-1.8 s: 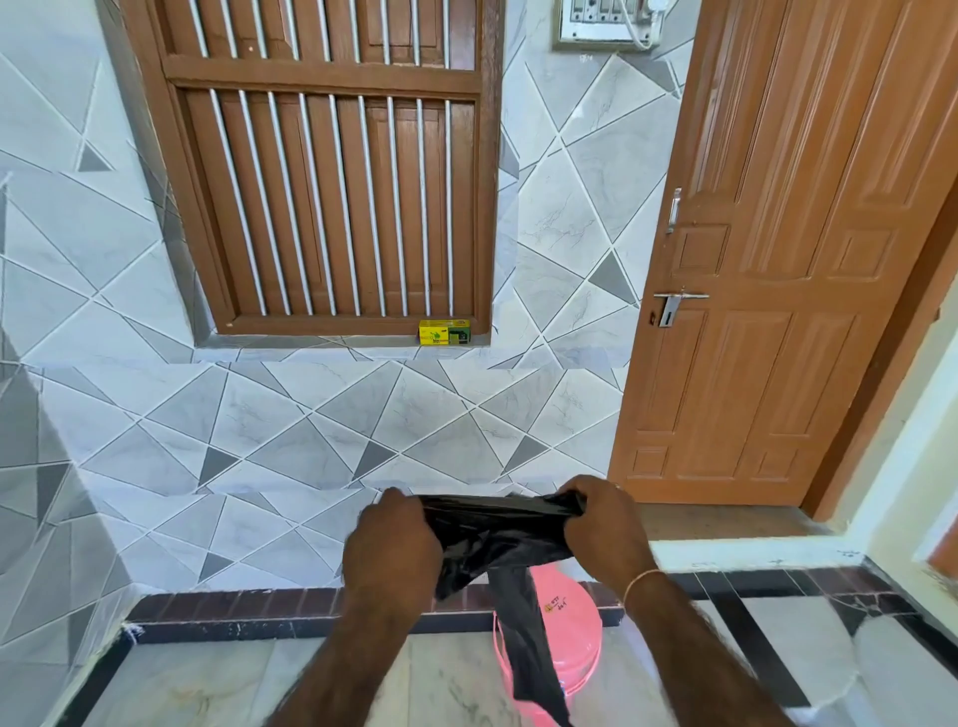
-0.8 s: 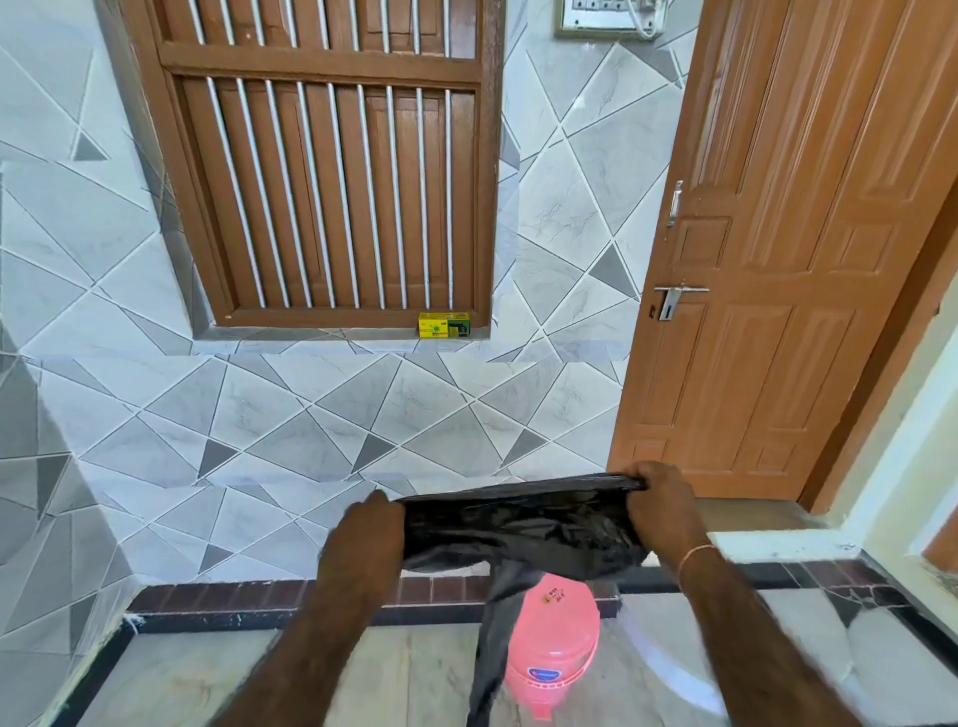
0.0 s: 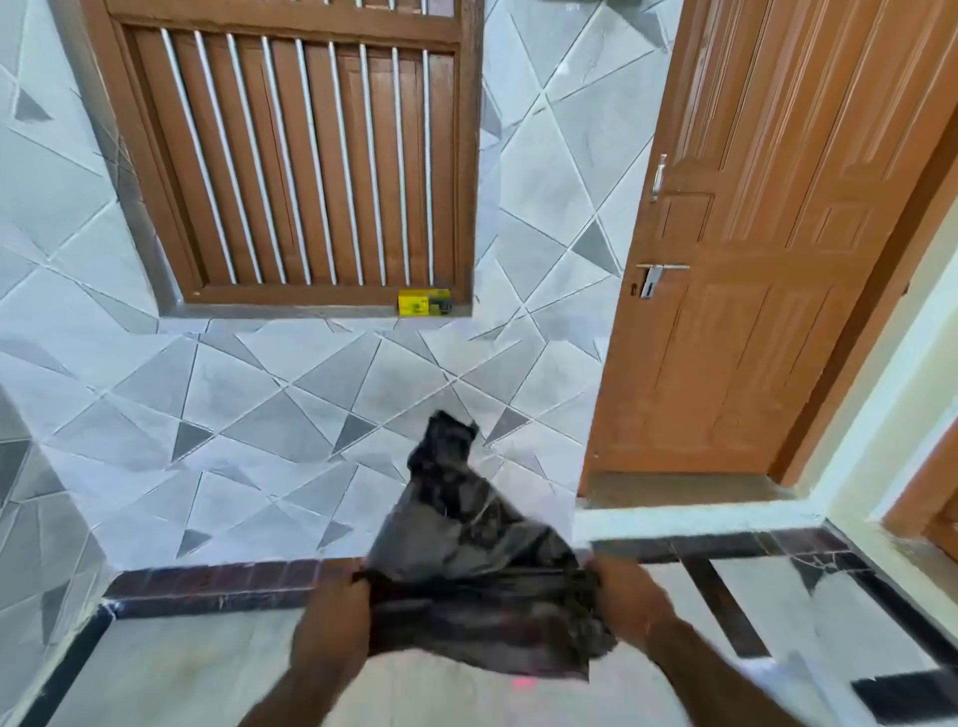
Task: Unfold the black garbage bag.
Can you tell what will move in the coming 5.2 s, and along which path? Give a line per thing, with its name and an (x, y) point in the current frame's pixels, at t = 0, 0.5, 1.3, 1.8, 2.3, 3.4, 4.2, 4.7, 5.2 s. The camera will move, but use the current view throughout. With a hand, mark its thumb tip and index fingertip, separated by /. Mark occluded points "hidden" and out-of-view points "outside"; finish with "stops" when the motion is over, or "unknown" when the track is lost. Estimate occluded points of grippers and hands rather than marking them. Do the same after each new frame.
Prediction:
black garbage bag: (482, 577) (511, 520) (474, 451) (440, 538) (464, 538) (526, 446) (493, 435) (497, 414) (515, 421)
left hand: (379, 596)/(383, 595) (408, 534)/(426, 462) (349, 504)/(360, 480) (316, 497)/(330, 480) (423, 471)/(418, 421) (456, 455)/(466, 447) (421, 439)/(427, 425) (440, 384)/(434, 381) (463, 416)/(447, 386)
right hand: (586, 586)/(583, 597) (621, 510)/(634, 482) (558, 515)/(573, 507) (508, 497)/(494, 531) (579, 528)/(581, 533) (624, 444)/(623, 452) (588, 446)/(587, 458) (577, 400)/(570, 396) (578, 369)/(575, 386)

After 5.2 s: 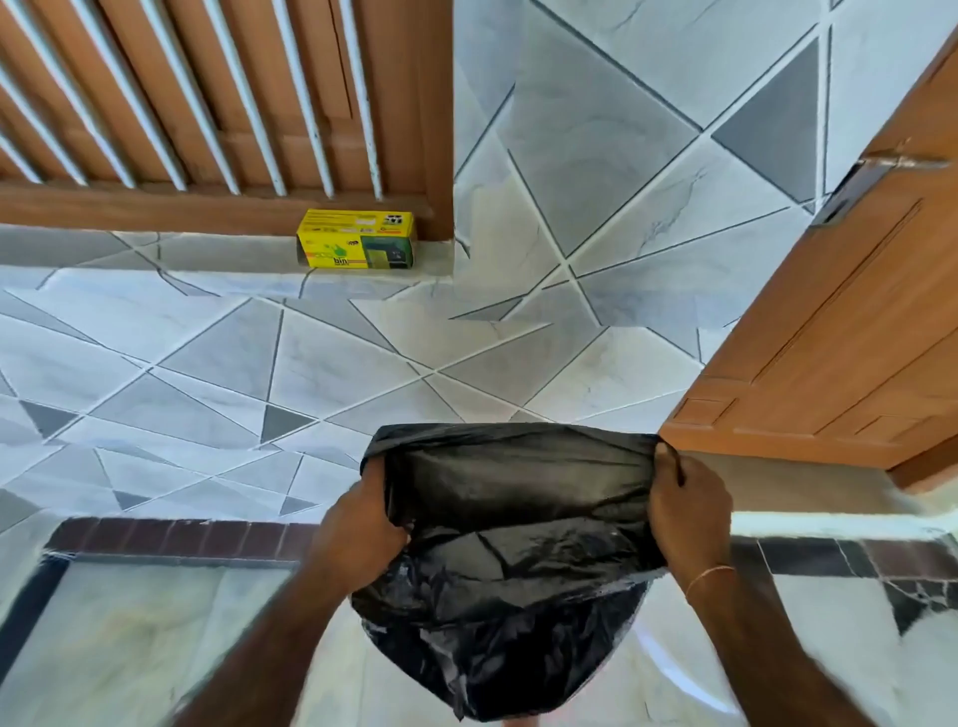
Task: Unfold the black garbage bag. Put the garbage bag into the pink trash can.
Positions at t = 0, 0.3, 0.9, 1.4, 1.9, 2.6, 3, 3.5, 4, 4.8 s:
black garbage bag: (512, 555) (495, 549) (481, 639) (532, 630) (541, 618) (537, 617) (535, 585) (531, 592) (528, 599) (526, 616)
left hand: (410, 524)/(387, 448) (374, 522)/(368, 446) (389, 661)/(405, 578) (441, 635)/(455, 591) (470, 612)/(475, 575) (485, 593)/(474, 590) (471, 551)/(476, 546) (475, 569)/(481, 553) (467, 589)/(474, 577) (477, 626)/(478, 576)
right hand: (668, 442)/(652, 466) (659, 463)/(670, 497) (656, 601)/(634, 608) (689, 603)/(665, 609) (656, 596)/(638, 613) (622, 592)/(623, 616) (615, 560)/(620, 583) (604, 577)/(614, 599) (593, 609)/(606, 629) (604, 672)/(598, 650)

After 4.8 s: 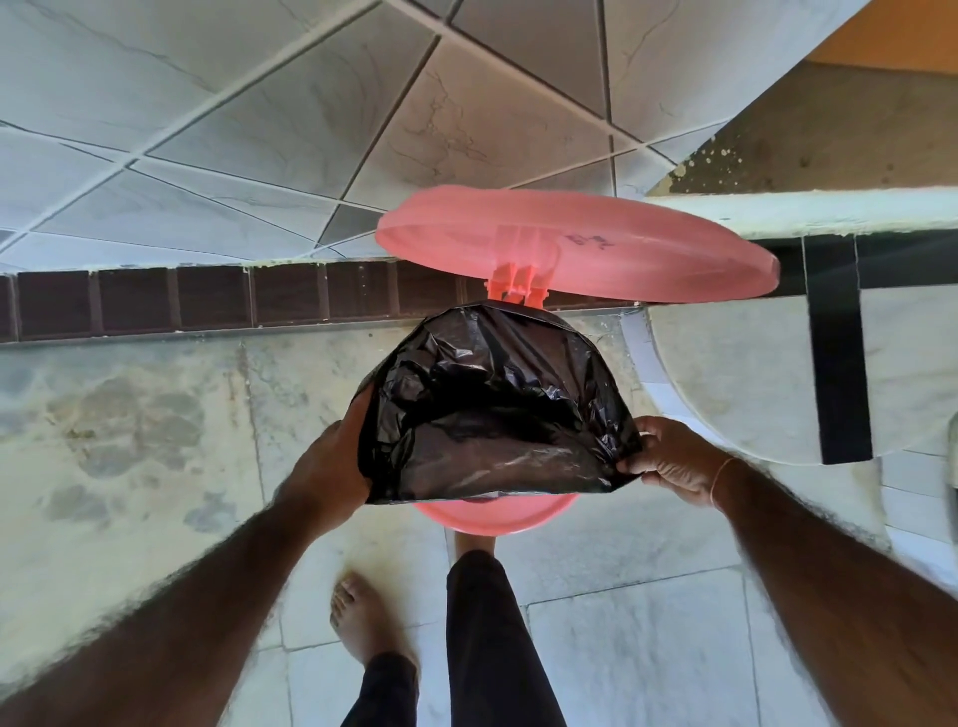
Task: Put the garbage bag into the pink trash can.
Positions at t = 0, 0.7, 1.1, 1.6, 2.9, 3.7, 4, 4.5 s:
left hand: (396, 448)/(386, 362) (380, 501)/(372, 431) (430, 535)/(453, 493) (414, 573)/(439, 551) (428, 439)/(436, 403) (454, 300)/(450, 331) (472, 337)/(481, 298) (397, 394)/(395, 352)
right hand: (623, 478)/(611, 440) (632, 463)/(647, 447) (552, 521)/(528, 483) (595, 531)/(580, 513) (580, 382)/(599, 374) (536, 340)/(544, 306) (543, 331)/(549, 313) (565, 346)/(575, 370)

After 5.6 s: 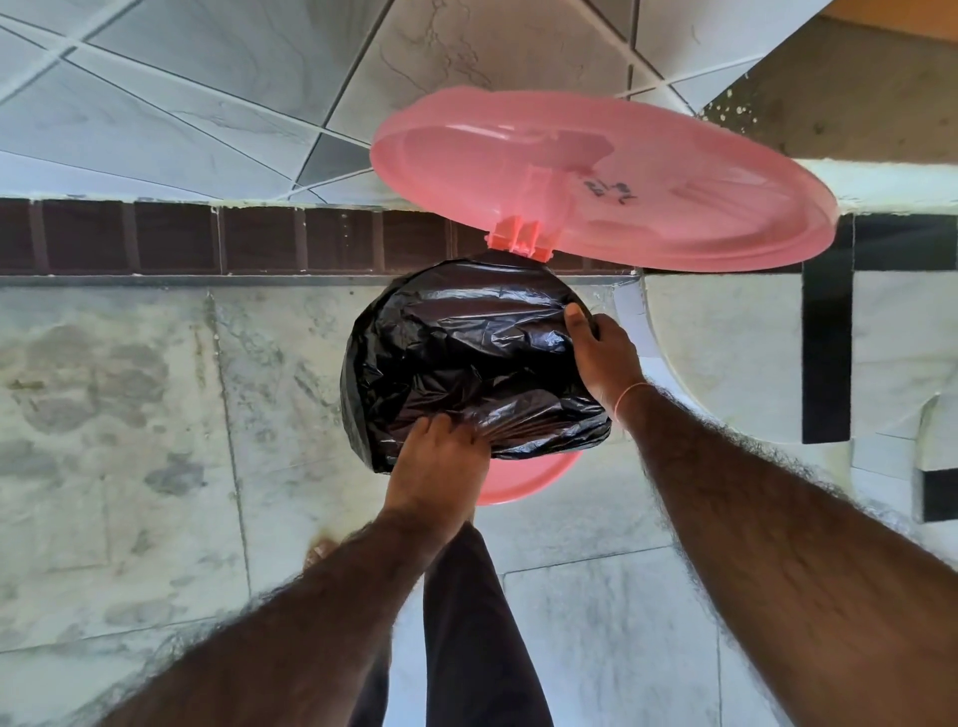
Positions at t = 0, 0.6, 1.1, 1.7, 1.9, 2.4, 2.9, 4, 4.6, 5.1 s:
black garbage bag: (472, 360) (476, 382) (469, 371) (486, 368) (489, 369) (481, 368) (483, 369) (482, 371) (476, 378) (482, 370)
left hand: (460, 479)/(466, 467) (441, 547)/(454, 533) (373, 442)/(386, 452) (390, 343)/(377, 318) (374, 322)/(375, 337) (379, 316)/(388, 293) (385, 323)/(386, 306) (443, 361)/(452, 337) (464, 459)/(461, 449) (439, 375)/(451, 332)
right hand: (572, 306)/(573, 339) (599, 312)/(577, 333) (587, 325)/(576, 337) (585, 312)/(571, 334) (609, 301)/(570, 333) (566, 316)/(576, 290) (582, 301)/(593, 299) (514, 389)/(517, 374) (495, 310)/(498, 308) (520, 392)/(521, 356)

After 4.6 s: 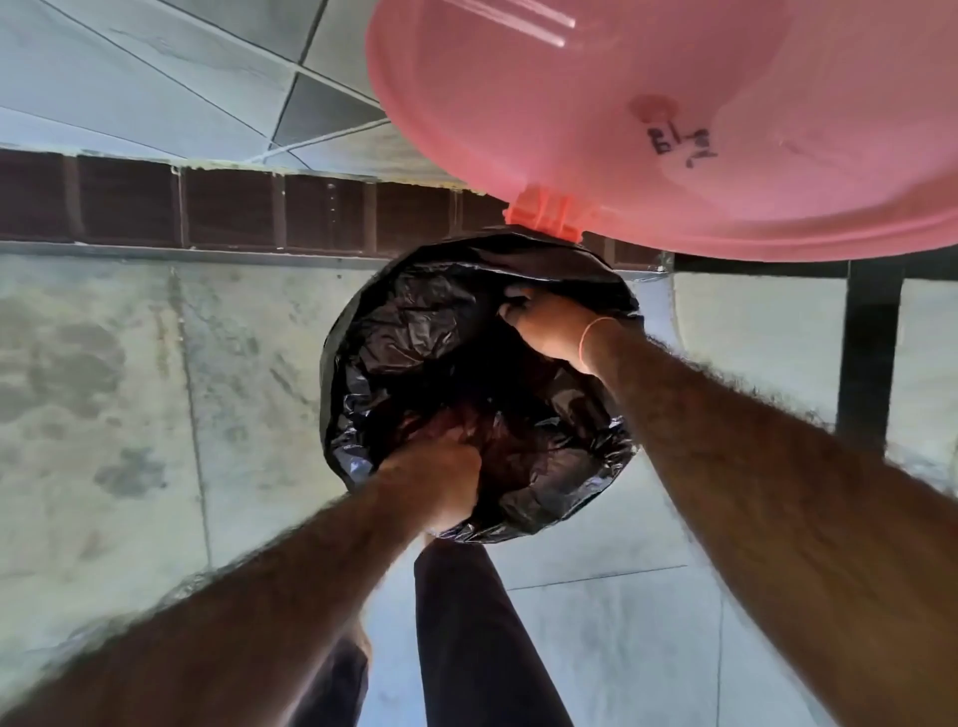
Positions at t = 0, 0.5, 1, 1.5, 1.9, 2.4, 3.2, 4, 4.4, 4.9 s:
left hand: (461, 482)/(458, 467) (436, 379)/(452, 329) (441, 488)/(445, 459) (375, 446)/(372, 446) (401, 491)/(379, 471) (398, 389)/(388, 325) (440, 293)/(436, 266) (404, 281)/(407, 266) (379, 441)/(348, 381) (379, 445)/(369, 416)
right hand: (506, 306)/(508, 303) (529, 402)/(531, 359) (549, 429)/(552, 413) (644, 428)/(619, 437) (624, 443)/(604, 444) (599, 349)/(625, 292) (614, 325)/(609, 332) (627, 350)/(620, 341) (640, 413)/(634, 410) (605, 477)/(590, 466)

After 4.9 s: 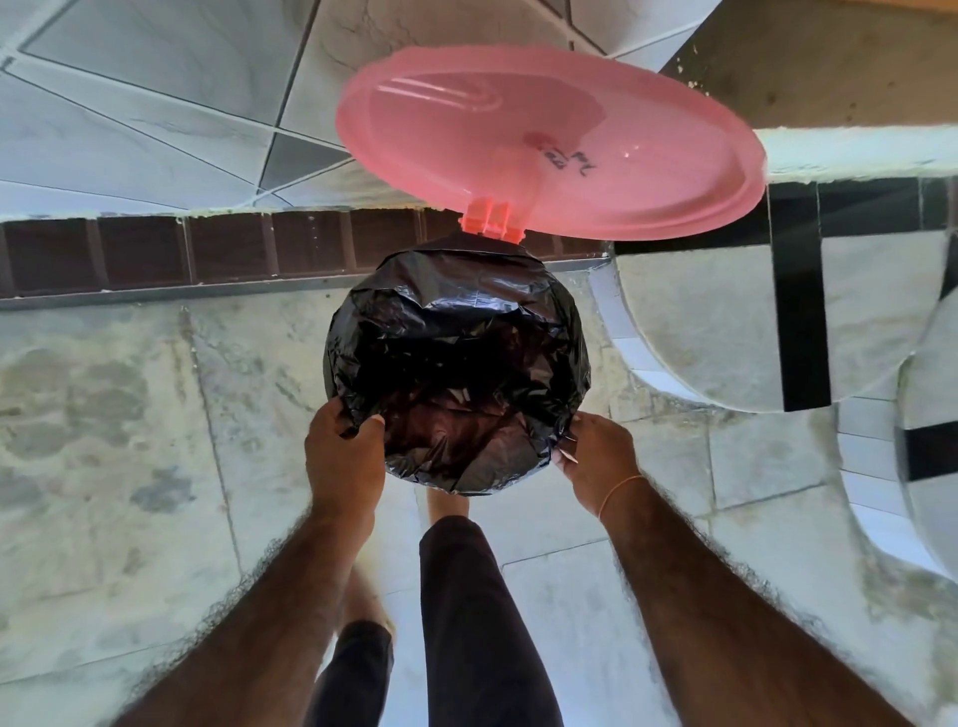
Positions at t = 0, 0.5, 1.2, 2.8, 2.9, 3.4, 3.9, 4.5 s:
left hand: (371, 418)/(361, 398) (364, 401)/(364, 395) (367, 333)/(344, 306) (465, 409)/(453, 405) (440, 361)/(439, 364) (418, 378)/(423, 351) (457, 437)/(449, 430) (388, 368)/(395, 357)
right hand: (565, 429)/(551, 421) (562, 435)/(551, 423) (581, 326)/(586, 323) (472, 321)/(467, 318) (467, 342)/(463, 348) (500, 404)/(501, 372) (466, 303)/(472, 308) (509, 375)/(511, 347)

